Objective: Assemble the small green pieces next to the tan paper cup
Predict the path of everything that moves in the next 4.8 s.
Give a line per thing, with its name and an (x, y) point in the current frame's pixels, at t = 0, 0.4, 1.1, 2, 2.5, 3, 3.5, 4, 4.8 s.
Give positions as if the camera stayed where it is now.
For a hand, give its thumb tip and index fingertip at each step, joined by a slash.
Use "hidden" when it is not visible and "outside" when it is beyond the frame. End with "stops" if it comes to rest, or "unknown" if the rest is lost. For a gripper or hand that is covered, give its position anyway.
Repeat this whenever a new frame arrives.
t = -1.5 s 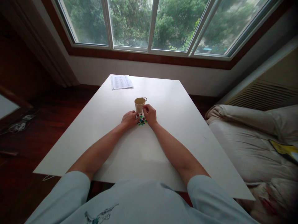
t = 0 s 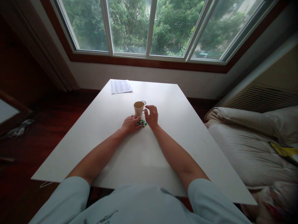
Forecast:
left hand: (142, 125)/(141, 121) (141, 125)/(141, 121) (139, 123)/(138, 121) (136, 121)/(137, 122) (137, 121)/(138, 122) (137, 122)/(138, 121) (136, 122)/(138, 120) (137, 122)/(138, 120) (138, 124)/(140, 122)
right hand: (146, 110)/(144, 108) (146, 111)/(144, 112) (142, 116)/(140, 117) (142, 114)/(142, 116) (143, 113)/(143, 115) (143, 113)/(143, 115) (143, 113)/(143, 115) (143, 113)/(143, 115) (141, 116)/(140, 117)

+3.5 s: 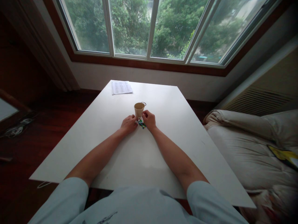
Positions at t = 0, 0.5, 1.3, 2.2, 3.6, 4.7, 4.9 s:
right hand: (143, 114)/(143, 116) (143, 115)/(143, 116) (140, 117)/(140, 118) (141, 115)/(141, 117) (146, 111)/(145, 113) (151, 111)/(149, 112) (150, 111)/(148, 112)

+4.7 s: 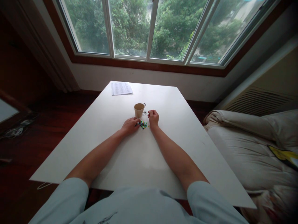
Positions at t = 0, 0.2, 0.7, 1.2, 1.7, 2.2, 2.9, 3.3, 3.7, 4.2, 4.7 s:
right hand: (151, 112)/(149, 113) (150, 112)/(148, 113) (149, 112)/(148, 113) (147, 112)/(146, 114) (147, 112)/(146, 114) (146, 112)/(145, 114) (142, 114)/(142, 117) (141, 116)/(141, 118) (140, 117)/(140, 119) stops

